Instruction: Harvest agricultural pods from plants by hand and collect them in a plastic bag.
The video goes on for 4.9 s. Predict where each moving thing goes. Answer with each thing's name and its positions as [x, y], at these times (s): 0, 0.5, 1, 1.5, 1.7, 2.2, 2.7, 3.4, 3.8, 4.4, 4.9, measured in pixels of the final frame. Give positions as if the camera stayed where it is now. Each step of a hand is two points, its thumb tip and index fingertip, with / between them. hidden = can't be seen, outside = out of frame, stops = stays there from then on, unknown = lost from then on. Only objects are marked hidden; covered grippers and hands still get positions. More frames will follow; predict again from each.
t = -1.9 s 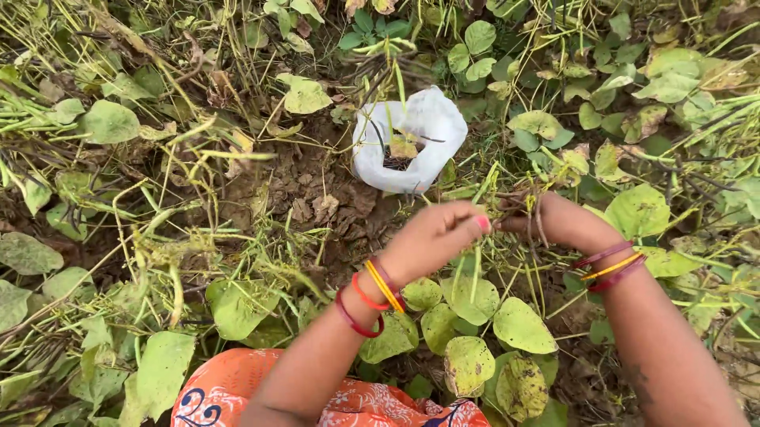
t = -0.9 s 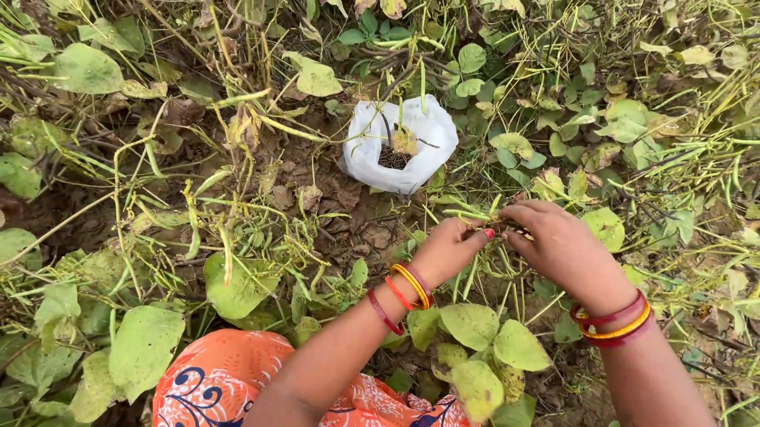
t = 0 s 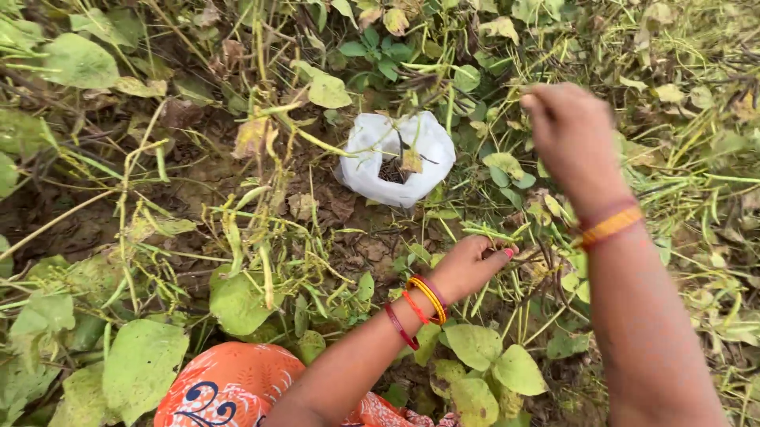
bean plant stalk with green pods: [511, 247] [497, 237] [510, 241] [513, 244] [519, 245] [537, 250] [537, 246] [515, 228] [511, 235] [531, 243] [521, 238]
left hand: [512, 253]/[490, 265] [495, 243]/[498, 243] [506, 246]/[508, 251] [511, 246]/[512, 250] [518, 248]/[514, 255] [539, 254]/[515, 268] [538, 252]/[514, 267] [515, 235]/[493, 254] [509, 238]/[512, 245] [531, 244]/[528, 255] [521, 239]/[526, 251]
right hand: [524, 103]/[530, 88] [570, 225]/[566, 216] [566, 220]/[572, 219] [575, 267]/[570, 275] [554, 263]/[566, 282] [591, 267]/[606, 271] [627, 246]/[648, 248] [488, 102]/[487, 102] [599, 244]/[588, 243] [587, 283]/[592, 291] [621, 256]/[606, 247]

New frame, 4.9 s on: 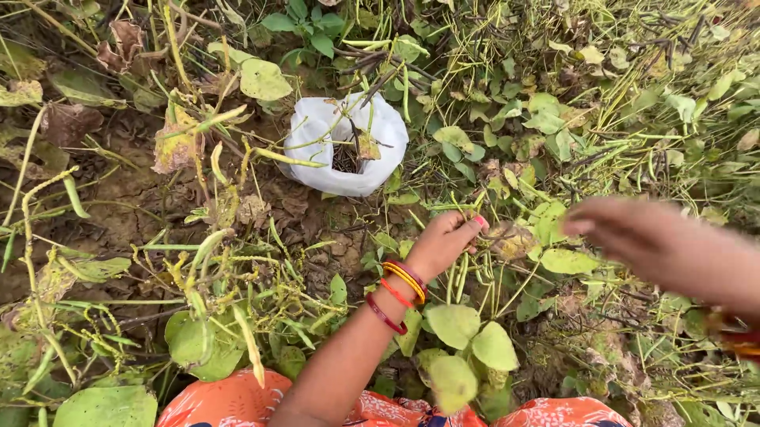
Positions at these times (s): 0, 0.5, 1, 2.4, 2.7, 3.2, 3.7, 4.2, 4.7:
bean plant stalk with green pods: [480, 219] [485, 228] [495, 242] [488, 234] [463, 221] [484, 225] [489, 226] [473, 221] [474, 221]
dark ripe pod: hidden [495, 240] [599, 143] hidden hidden hidden hidden hidden hidden
left hand: [480, 221]/[485, 232] [487, 231]/[492, 241] [502, 245]/[506, 258] [492, 234]/[498, 249] [459, 216]/[470, 233] [464, 212]/[476, 233] [469, 215]/[479, 236] [448, 207]/[459, 226] [446, 209]/[458, 228]
right hand: [578, 233]/[562, 223] [524, 258]/[497, 237] [602, 148]/[595, 148] [476, 84]/[474, 62] [579, 202]/[564, 195] [526, 256]/[515, 241] [555, 239]/[541, 240] [551, 267]/[539, 263] [515, 261]/[516, 260]

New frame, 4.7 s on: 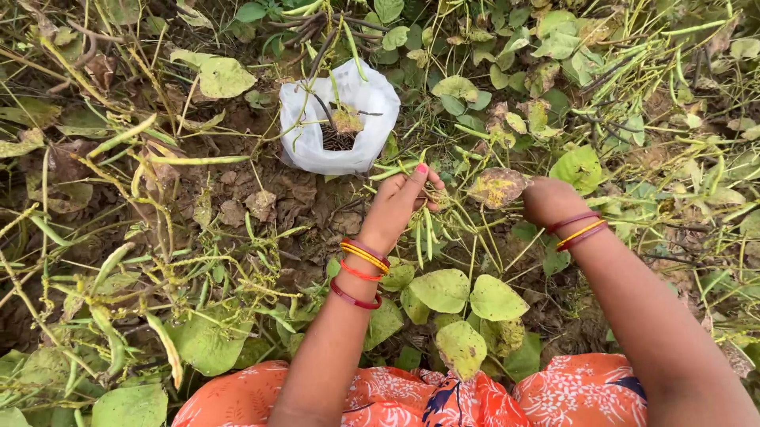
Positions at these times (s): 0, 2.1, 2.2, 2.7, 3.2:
bean plant stalk with green pods: [427, 180] [418, 176] [441, 181] [450, 237] [450, 237]
left hand: [420, 169]/[439, 185] [435, 182]/[452, 185] [444, 188]/[456, 182] [377, 184]/[391, 172] [368, 225]/[367, 232]
right hand: [530, 206]/[533, 204] [475, 241]/[469, 234] [422, 314]/[410, 300] [472, 255]/[475, 248] [528, 229]/[521, 219]

